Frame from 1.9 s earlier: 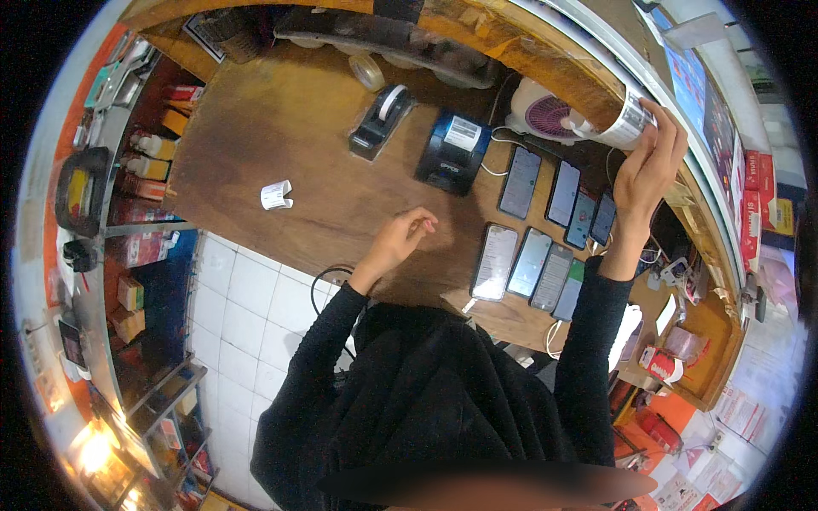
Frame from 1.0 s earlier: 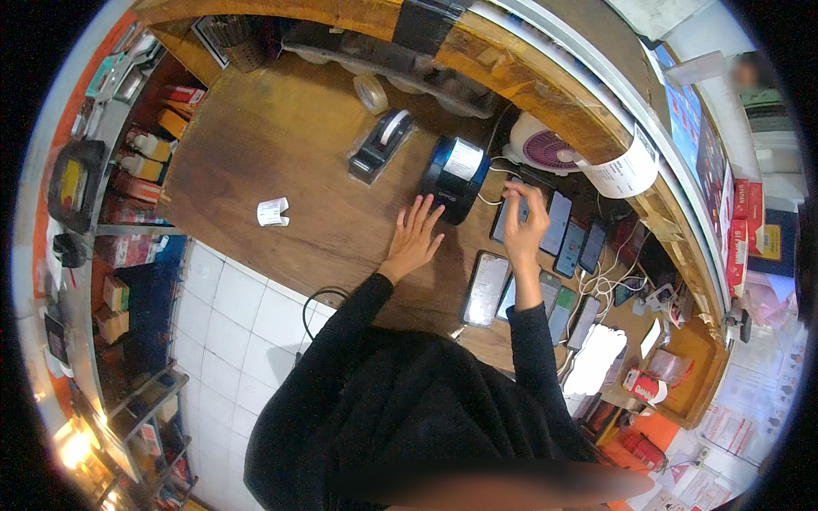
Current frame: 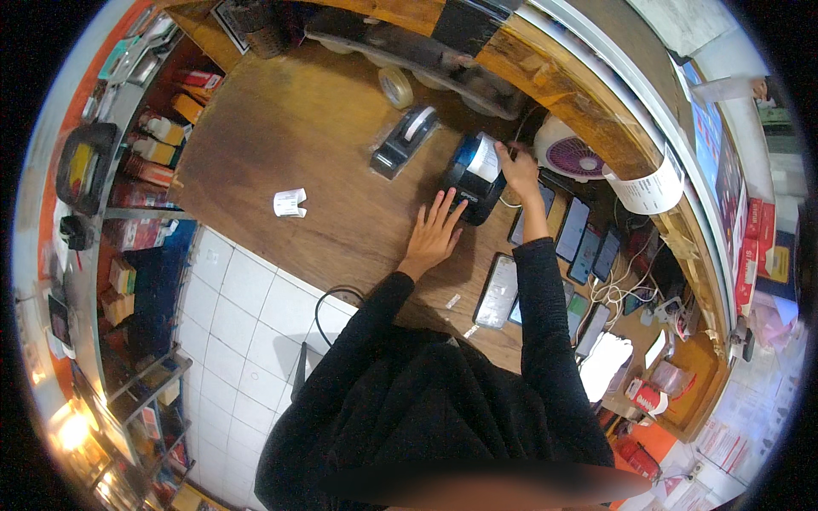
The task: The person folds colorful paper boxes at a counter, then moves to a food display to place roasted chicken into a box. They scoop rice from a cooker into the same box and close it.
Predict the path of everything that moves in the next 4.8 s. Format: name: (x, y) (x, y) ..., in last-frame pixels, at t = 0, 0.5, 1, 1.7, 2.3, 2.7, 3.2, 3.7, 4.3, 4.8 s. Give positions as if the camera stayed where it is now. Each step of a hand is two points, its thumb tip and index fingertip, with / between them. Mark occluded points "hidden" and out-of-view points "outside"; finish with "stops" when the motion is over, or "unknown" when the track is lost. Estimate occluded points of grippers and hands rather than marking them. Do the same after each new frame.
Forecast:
white printed receipt: (484, 161) (483, 157) (458, 193) (305, 348) (192, 411) (167, 426) (176, 432) (212, 443) (136, 460) (115, 492)
left hand: (458, 231)/(463, 201) (455, 223)/(460, 196) (437, 226)/(439, 199) (320, 353)/(313, 334) (197, 431)/(193, 427) (177, 440)/(176, 439) (177, 436)/(175, 431) (209, 443)/(213, 442) (140, 460)/(137, 460) (151, 483)/(150, 481)
right hand: (498, 152)/(508, 150) (492, 156)/(506, 152) (446, 218)/(452, 208) (308, 338)/(308, 335) (186, 393)/(185, 394) (156, 408)/(156, 413) (119, 398)/(114, 396) (72, 329)/(65, 321) (126, 457)/(122, 455) (111, 491)/(110, 493)

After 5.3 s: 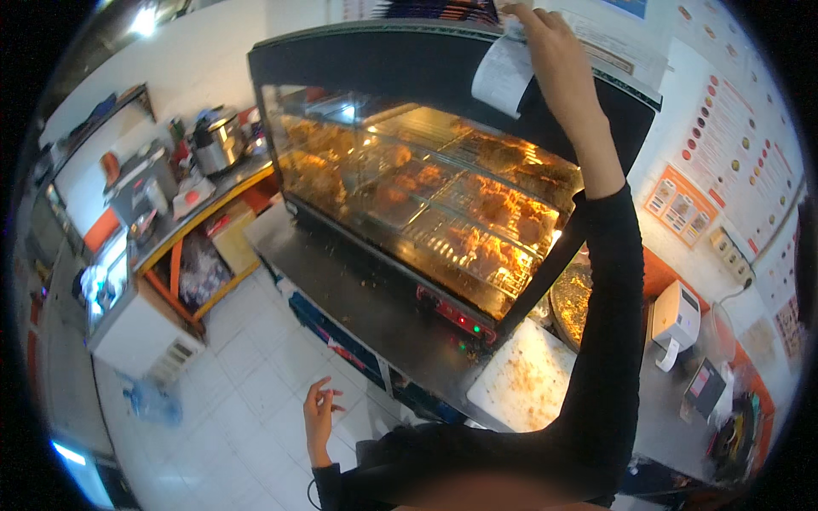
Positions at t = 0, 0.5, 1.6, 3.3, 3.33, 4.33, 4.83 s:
white printed receipt: (504, 73) (473, 73) (484, 64) stops
purple and pink paper box: hidden (562, 39) (581, 75) (360, 367) (351, 363) (389, 411) (418, 375)
left hand: (332, 390)/(333, 379) (357, 284)/(365, 281) (363, 316)/(373, 317) (361, 355)/(355, 327) (363, 357)/(352, 325) (360, 395)/(373, 378) (371, 359)/(376, 342)
right hand: (524, 35)/(511, 11) (504, 77)/(502, 51) (574, 72)/(624, 86) (382, 383)/(387, 366) (380, 382)/(386, 367) (410, 390)/(413, 378) (435, 393)/(476, 367)

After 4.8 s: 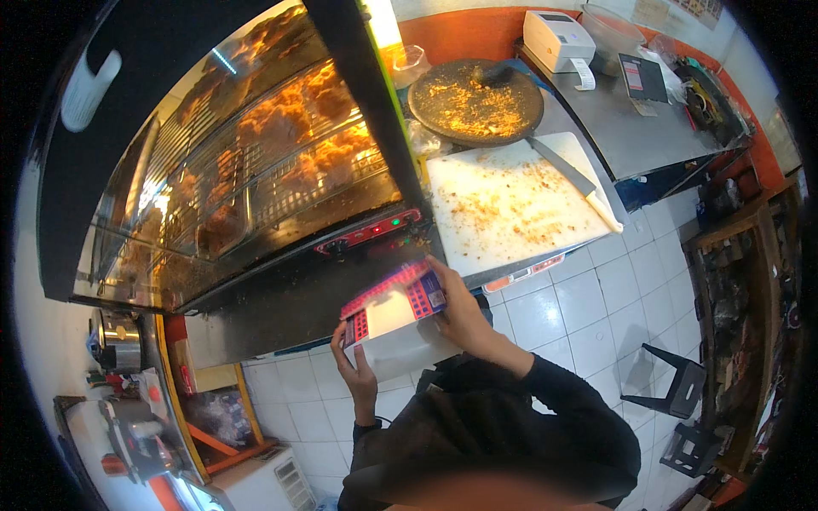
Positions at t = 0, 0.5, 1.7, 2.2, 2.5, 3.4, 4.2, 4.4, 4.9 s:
purple and pink paper box: (396, 319) (394, 285) (348, 271) (348, 271) (348, 271) (337, 273) (371, 270) (366, 273) (370, 266)
fried chicken piece: hidden hidden hidden hidden hidden hidden (313, 181) (361, 269) (407, 249)
sliding glass door: (294, 153) (294, 153) (280, 167) (194, 206) (196, 210) (196, 210) (196, 210) (196, 210) hidden
left hand: (355, 345)/(343, 328) (343, 310)/(336, 299) (318, 154)/(275, 138) (222, 203)/(188, 192) (316, 249)/(275, 233) (368, 303)/(361, 292) (367, 302)/(350, 278) (363, 306)/(347, 280) (371, 296)/(346, 274)
right hand: (426, 314)/(429, 260) (452, 251)/(440, 239) (410, 121)/(417, 117) (476, 110)/(460, 94) (404, 199)/(446, 154) (293, 132)/(291, 92) (312, 196)/(309, 152) (344, 286)/(353, 256) (396, 266)/(408, 243)

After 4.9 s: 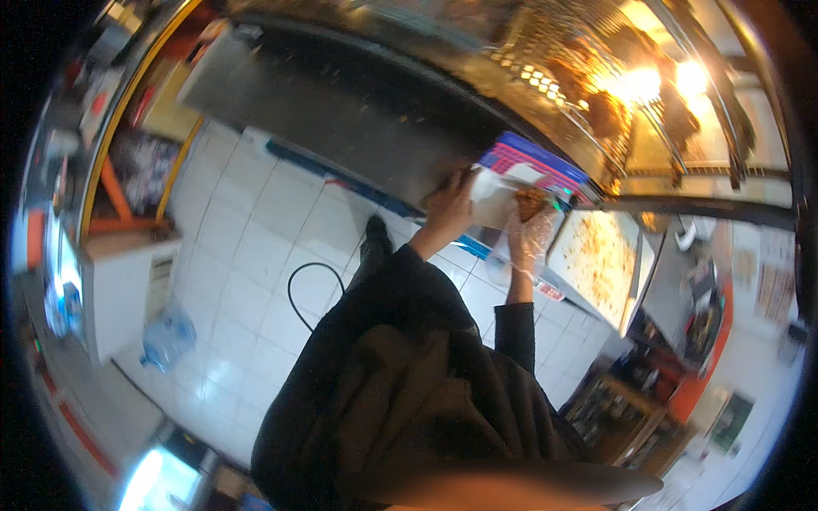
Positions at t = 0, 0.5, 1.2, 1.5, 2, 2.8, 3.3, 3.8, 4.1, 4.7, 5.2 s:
purple and pink paper box: hidden hidden hidden hidden hidden hidden hidden hidden hidden (288, 206) (236, 213)
left hand: (470, 202)/(477, 165) (442, 301)/(440, 284) (342, 300)/(345, 298) (300, 249)/(304, 248) (315, 159)/(314, 156) (319, 161)/(320, 160) (322, 159)/(318, 160) (323, 156)/(319, 158) (328, 159)/(327, 160) (294, 216)/(293, 217) (254, 228)/(245, 221)
right hand: (513, 204)/(535, 199) (521, 196)/(542, 176) (398, 271)/(393, 261) (357, 243)/(356, 242) (346, 214)/(345, 209) (303, 150)/(317, 140) (316, 153)/(316, 133) (314, 150)/(313, 134) (316, 151)/(314, 134) (299, 165)/(301, 144) (270, 201)/(272, 196)

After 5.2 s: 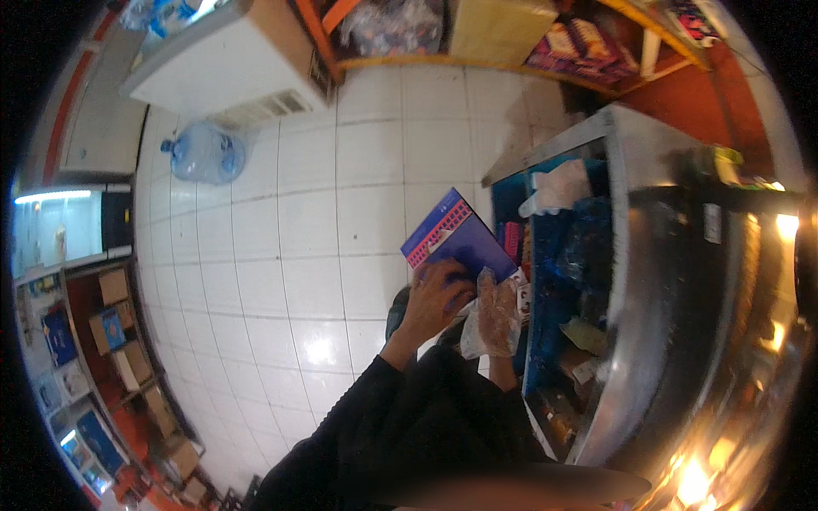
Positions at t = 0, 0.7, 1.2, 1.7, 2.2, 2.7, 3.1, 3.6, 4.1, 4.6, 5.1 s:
purple and pink paper box: (458, 243) (507, 426) (596, 479) (586, 475) (554, 456) (562, 424) (577, 415) (619, 438) (621, 436) (605, 408) (631, 442)
fried chicken piece: hidden hidden hidden outside outside outside outside outside (605, 474) (589, 444) (621, 489)
sliding glass door: hidden (763, 377) (763, 377) (763, 377) (763, 377) (763, 377) (763, 377) (763, 377) (763, 377) (763, 377) (745, 398)
left hand: (464, 297)/(469, 283) (511, 443)/(543, 434) (590, 466)/(627, 442) (596, 434)/(623, 423) (544, 434)/(582, 441) (561, 388)/(599, 395) (587, 372)/(617, 381) (625, 410)/(649, 400) (628, 422)/(651, 397) (607, 397)/(622, 374) unknown
right hand: (498, 289)/(495, 273) (518, 459)/(541, 440) outside outside outside (686, 507)/(687, 508) outside unknown

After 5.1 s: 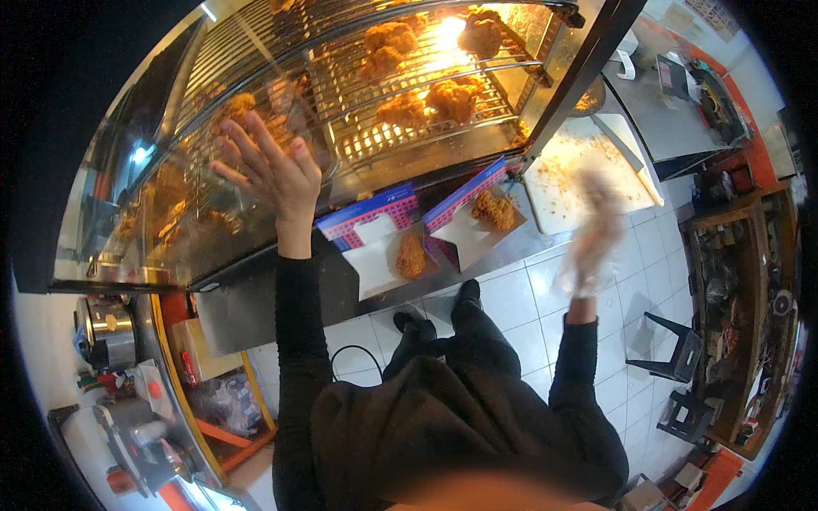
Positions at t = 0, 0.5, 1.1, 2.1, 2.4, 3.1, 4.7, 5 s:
sliding glass door: (256, 147) (343, 113) (433, 72) hidden hidden hidden hidden hidden
red round rice mold: (155, 390) (155, 390) (155, 390) (155, 390) (155, 390) (169, 418) (184, 431) (184, 431)
rice cooker lid: (84, 331) (84, 331) (84, 331) (84, 331) (84, 331) (84, 331) hidden (60, 309)
left hand: (299, 141)/(249, 114) (403, 106)/(362, 66) (591, 103)/(604, 68) (205, 370)/(198, 362) (157, 382)/(159, 383) (173, 409)/(168, 421) (155, 388)/(152, 392) (167, 383)/(163, 389)
right hand: (578, 207)/(594, 180) (563, 131)/(569, 124) (585, 92)/(589, 89) (179, 310)/(183, 305) (145, 331)/(150, 326) (165, 376)/(163, 376) unknown

